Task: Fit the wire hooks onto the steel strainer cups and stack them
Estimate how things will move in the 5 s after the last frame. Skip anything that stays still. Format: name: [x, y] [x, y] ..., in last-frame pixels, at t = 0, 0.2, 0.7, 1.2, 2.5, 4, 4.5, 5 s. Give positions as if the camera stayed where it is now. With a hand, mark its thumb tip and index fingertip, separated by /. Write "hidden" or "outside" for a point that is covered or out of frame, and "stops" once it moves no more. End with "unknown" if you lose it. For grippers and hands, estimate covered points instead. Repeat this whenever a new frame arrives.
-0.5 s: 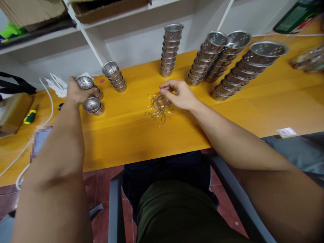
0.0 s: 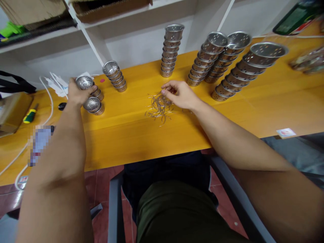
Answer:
perforated steel strainer cup: [85, 84] [76, 76] [143, 100] [140, 101] [147, 108] stops
curved wire hook: hidden hidden hidden [164, 97] [155, 97] [153, 101] [149, 106] [149, 106]
left hand: [104, 87]/[79, 82] [95, 82]/[71, 71] [150, 115]/[139, 90] [149, 111]/[136, 92] [154, 121]/[150, 102] [159, 118]/[147, 99] [154, 114]/[148, 102] [156, 118]/[149, 100]
right hand: [158, 93]/[160, 91] [166, 100]/[165, 101] [168, 102]/[165, 104] [170, 102]/[165, 101] [152, 100]/[153, 99] [146, 101]/[150, 99] [152, 113]/[155, 107] [150, 111]/[154, 105]

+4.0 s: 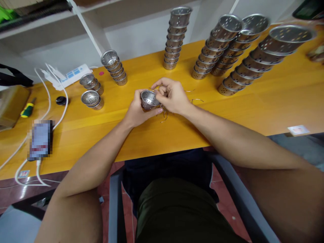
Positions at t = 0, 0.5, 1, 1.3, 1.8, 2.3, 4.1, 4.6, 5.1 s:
perforated steel strainer cup: [150, 99] [146, 101] [148, 100] [148, 100] [145, 98] [139, 95] [87, 95] stops
perforated steel strainer cup: [88, 81] [88, 81] [88, 81] [88, 81] [88, 81] [88, 81] [88, 81] [84, 83] [108, 89]
curved wire hook: [155, 95] [151, 100] [150, 100] [150, 100] [149, 95] [143, 91] hidden hidden hidden
left hand: [161, 114]/[149, 93] [156, 109]/[149, 96] [158, 113]/[150, 94] [158, 112]/[151, 93] [160, 108]/[147, 86] [152, 107]/[140, 85] [69, 83]/[76, 82] [45, 80]/[84, 88] unknown
right hand: [148, 95]/[152, 92] [154, 107]/[156, 101] [152, 105]/[156, 99] [151, 106]/[156, 99] [151, 100]/[152, 95] [152, 106]/[146, 94] [155, 94]/[153, 89] stops

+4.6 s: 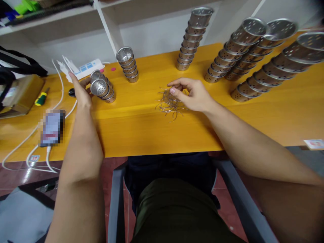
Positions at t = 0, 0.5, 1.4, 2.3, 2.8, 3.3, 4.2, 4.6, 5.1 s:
perforated steel strainer cup: [97, 76] [117, 82] [167, 98] [171, 101] [174, 104] [189, 73] [186, 76] [189, 73] [189, 73]
perforated steel strainer cup: hidden hidden [156, 102] [160, 105] [160, 108] [144, 87] [142, 89] [137, 84] [142, 84]
perforated steel strainer cup: hidden hidden [151, 105] [155, 108] [154, 110] [138, 92] [146, 97] [148, 99] [148, 99]
curved wire hook: hidden hidden hidden hidden hidden hidden hidden [172, 96] [173, 86]
right hand: [168, 92]/[165, 88] [168, 92]/[165, 88] [157, 109]/[157, 94] [159, 116]/[157, 96] [160, 118]/[157, 100] [175, 80]/[182, 56] [181, 80]/[184, 74] [173, 96]/[172, 98] [170, 92]/[175, 87]

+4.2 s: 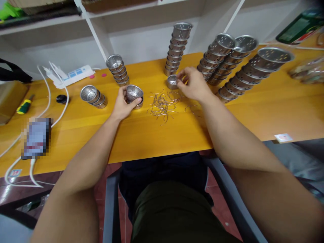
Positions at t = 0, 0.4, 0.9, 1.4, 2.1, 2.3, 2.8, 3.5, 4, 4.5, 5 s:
perforated steel strainer cup: [134, 95] [128, 90] [133, 90] [143, 97] [150, 99] [147, 100] [147, 100] [144, 98] [141, 95] [120, 91] [122, 95]
curved wire hook: hidden [162, 100] [163, 91] [154, 88] [152, 95] [152, 98] [150, 100] [148, 98] [144, 93] hidden hidden
left hand: [140, 101]/[131, 88] [136, 96]/[126, 87] [143, 102]/[128, 78] [152, 111]/[140, 88] [160, 114]/[149, 90] [157, 110]/[149, 94] [157, 113]/[149, 93] [153, 111]/[143, 87] [149, 108]/[140, 85] [130, 94]/[117, 85] [130, 94]/[117, 83]
right hand: [170, 85]/[172, 80] [164, 101]/[163, 102] [160, 97]/[165, 92] [151, 93]/[155, 90] [146, 96]/[151, 93] [150, 101]/[153, 100] [152, 108]/[156, 100] [151, 107]/[149, 93] [148, 111]/[142, 98] [151, 103]/[147, 90] [170, 84]/[169, 79]

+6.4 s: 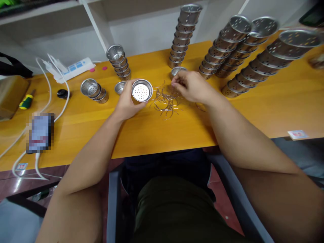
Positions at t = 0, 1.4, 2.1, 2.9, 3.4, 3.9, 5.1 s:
perforated steel strainer cup: [142, 91] [149, 100] [144, 95] [153, 98] [152, 97] [152, 99] [148, 98]
curved wire hook: [170, 88] [161, 90] [167, 80] [157, 87] [157, 89] [155, 95] [151, 99]
left hand: [150, 103]/[140, 81] [156, 116]/[154, 95] [153, 109]/[142, 83] [159, 112]/[153, 89] [160, 111]/[153, 88] [166, 113]/[153, 91] [158, 109]/[148, 92]
right hand: [166, 84]/[168, 85] [159, 96]/[157, 92] [162, 82]/[165, 82] [152, 92]/[156, 88] [151, 92]/[155, 90] [153, 95]/[154, 95] [149, 108]/[155, 102]

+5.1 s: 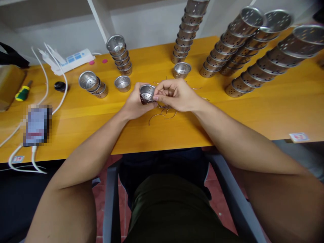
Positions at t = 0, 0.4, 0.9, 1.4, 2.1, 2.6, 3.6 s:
perforated steel strainer cup: [182, 70] [182, 70] [182, 70] [181, 71] [141, 82] [138, 83] [154, 102]
perforated steel strainer cup: [148, 94] [146, 91] [124, 73] [121, 79] stops
curved wire hook: hidden hidden hidden hidden hidden [164, 93] [166, 86]
left hand: [158, 106]/[149, 87] [157, 102]/[146, 81] [137, 83]/[121, 68] [129, 86]/[117, 74] [156, 98]/[143, 73] [150, 93]/[137, 73] [157, 117]/[160, 101]
right hand: [149, 104]/[155, 98] [151, 98]/[151, 91] [160, 83]/[159, 69] [174, 78]/[178, 77] [150, 98]/[144, 91] [164, 95]/[166, 97] [165, 73]/[165, 71]

